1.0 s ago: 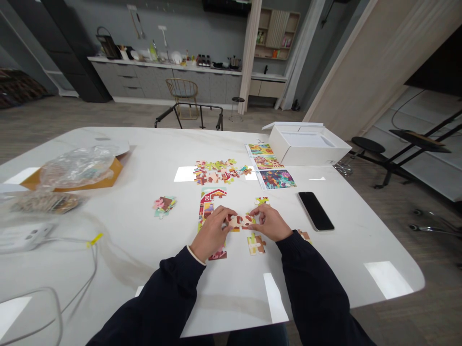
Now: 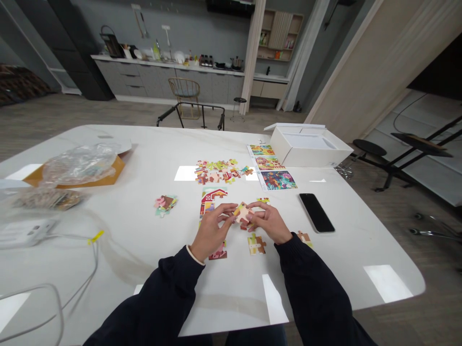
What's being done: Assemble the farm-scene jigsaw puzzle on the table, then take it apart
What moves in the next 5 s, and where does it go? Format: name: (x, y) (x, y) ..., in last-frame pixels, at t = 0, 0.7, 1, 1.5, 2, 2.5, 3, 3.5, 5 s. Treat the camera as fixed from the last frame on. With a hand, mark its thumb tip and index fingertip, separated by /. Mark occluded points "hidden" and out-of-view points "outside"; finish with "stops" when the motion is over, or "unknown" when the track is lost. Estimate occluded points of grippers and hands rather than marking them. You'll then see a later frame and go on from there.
left hand: (236, 217)/(238, 208) (241, 225)/(242, 209) (238, 225)/(243, 208) (239, 223)/(240, 204) (241, 226)/(235, 208) (241, 227)/(235, 210) (240, 227)/(234, 211) (240, 226)/(235, 210) (231, 222)/(236, 219)
right hand: (246, 216)/(248, 210) (245, 219)/(249, 215) (252, 210)/(247, 205) (251, 209)/(248, 207) (249, 215)/(247, 207) (248, 216)/(246, 206) (248, 216)/(246, 207) (251, 210)/(247, 207) (251, 228)/(248, 214)

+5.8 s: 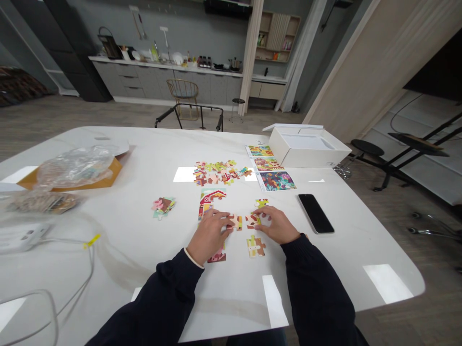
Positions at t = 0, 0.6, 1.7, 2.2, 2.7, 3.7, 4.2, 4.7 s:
cream puzzle piece with red-brown patches: (253, 220) (276, 215) (294, 220) (296, 220) (297, 227) stops
left hand: (230, 229)/(236, 227) (230, 228)/(235, 225) (230, 228)/(234, 225) (231, 227)/(234, 225) (231, 228)/(234, 225) (230, 228)/(234, 225) (237, 235)/(241, 232) (275, 259)/(283, 247)
right hand: (255, 227)/(253, 215) (279, 221)/(279, 210) (304, 226)/(294, 215) (307, 226)/(295, 218) (309, 232)/(295, 225) (300, 242)/(292, 230) (299, 243)/(292, 230) (314, 244)/(307, 231)

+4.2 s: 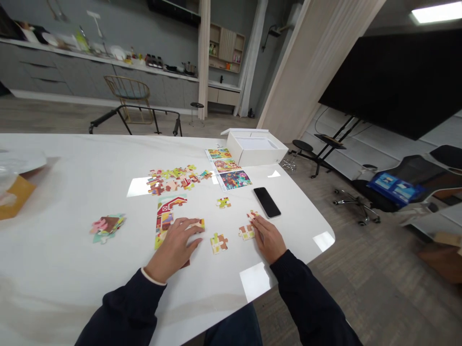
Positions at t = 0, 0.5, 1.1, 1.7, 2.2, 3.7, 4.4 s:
left hand: (200, 237)/(204, 233) (235, 249)/(241, 237) (251, 240)/(256, 224) (252, 235)/(257, 223) (252, 235)/(256, 223) (251, 236)/(255, 224) (250, 221)/(252, 217)
right hand: (256, 230)/(249, 220) (267, 227)/(260, 219) (259, 227)/(255, 221) (259, 228)/(254, 221) (258, 228)/(255, 221) stops

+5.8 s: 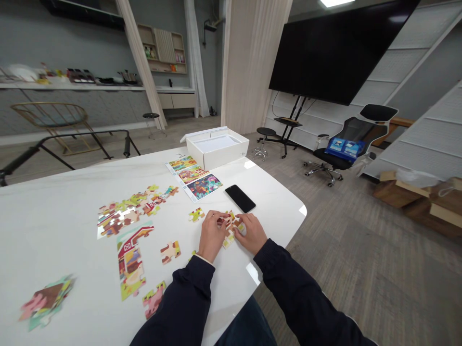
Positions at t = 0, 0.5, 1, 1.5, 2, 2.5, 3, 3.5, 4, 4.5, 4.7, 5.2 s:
cream puzzle piece with red-brown patches: (229, 220) (225, 217) (223, 211) stops
brown and pink corner puzzle piece: (42, 301) (42, 301) (42, 301) (36, 305) (30, 308) (114, 269) (148, 262) (150, 260) (162, 276) (146, 299) (141, 306) (123, 325)
left hand: (225, 220)/(229, 218) (222, 220)/(224, 215) (222, 217)/(223, 211) (86, 272)/(85, 264) (61, 297)/(37, 293) (136, 267)/(117, 255) (165, 266)/(149, 254) (164, 268)/(148, 251) (142, 306)/(142, 294) (152, 310)/(143, 286) (150, 309)/(145, 291) (125, 333)/(126, 316)
right hand: (237, 229)/(235, 219) (237, 228)/(234, 220) (238, 229)/(235, 226) (237, 228)/(235, 224) (234, 229)/(235, 222) (226, 225)/(225, 217) (163, 251)/(165, 248) (163, 250)/(169, 246) (165, 266)/(168, 264) (160, 276)/(162, 275) (155, 282)/(156, 282) (162, 279)/(157, 273)

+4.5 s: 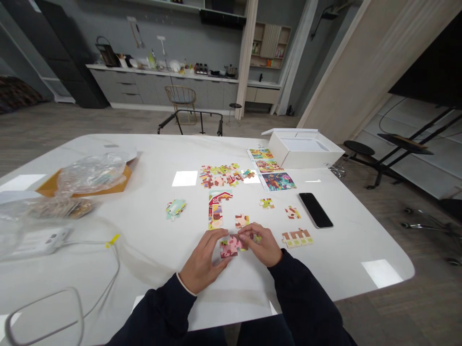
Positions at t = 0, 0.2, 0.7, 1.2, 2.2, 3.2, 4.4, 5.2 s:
brown and pink corner puzzle piece: (233, 244) (230, 246) (216, 251) (220, 247) (216, 251) (213, 251) (216, 243) (216, 241)
pink pig puzzle piece with dark red edge: (227, 252) (228, 251) (231, 249) (229, 255) (230, 250) (229, 249) (231, 242) (230, 241)
left hand: (229, 255)/(230, 234) (229, 253)/(231, 239) (210, 257)/(215, 246) (217, 255)/(222, 239) (210, 259)/(220, 253) (207, 258)/(209, 242) (213, 247)/(220, 242) (211, 250)/(218, 242)
right hand: (240, 235)/(239, 235) (235, 237)/(234, 237) (237, 237)/(235, 231) (227, 248)/(225, 242) (225, 261)/(224, 244) (226, 256)/(225, 244) (230, 246)/(225, 239) (231, 250)/(222, 242)

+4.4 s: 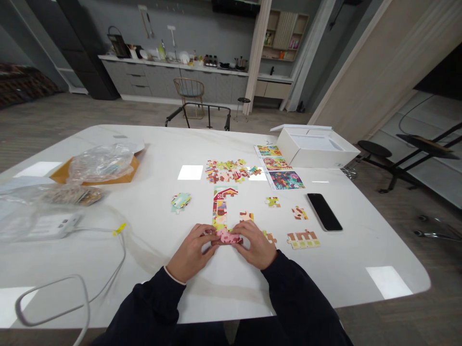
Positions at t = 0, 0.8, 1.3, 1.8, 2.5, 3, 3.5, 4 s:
pale mint-green puzzle piece: (180, 202) (180, 202) (180, 202) (180, 202) (180, 200) (181, 200) (196, 199) (242, 217)
left hand: (216, 243)/(223, 238) (215, 246)/(222, 238) (212, 247)/(220, 237) (213, 242)/(219, 235) (181, 208)/(175, 197) (181, 207)/(176, 198) (194, 208)/(189, 197) (235, 226)/(236, 216)
right hand: (233, 243)/(229, 235) (234, 247)/(226, 238) (265, 222)/(258, 214) (278, 215)/(276, 212) (253, 219)/(246, 206) (252, 221)/(245, 206) (250, 214)/(247, 201) (243, 221)/(240, 211)

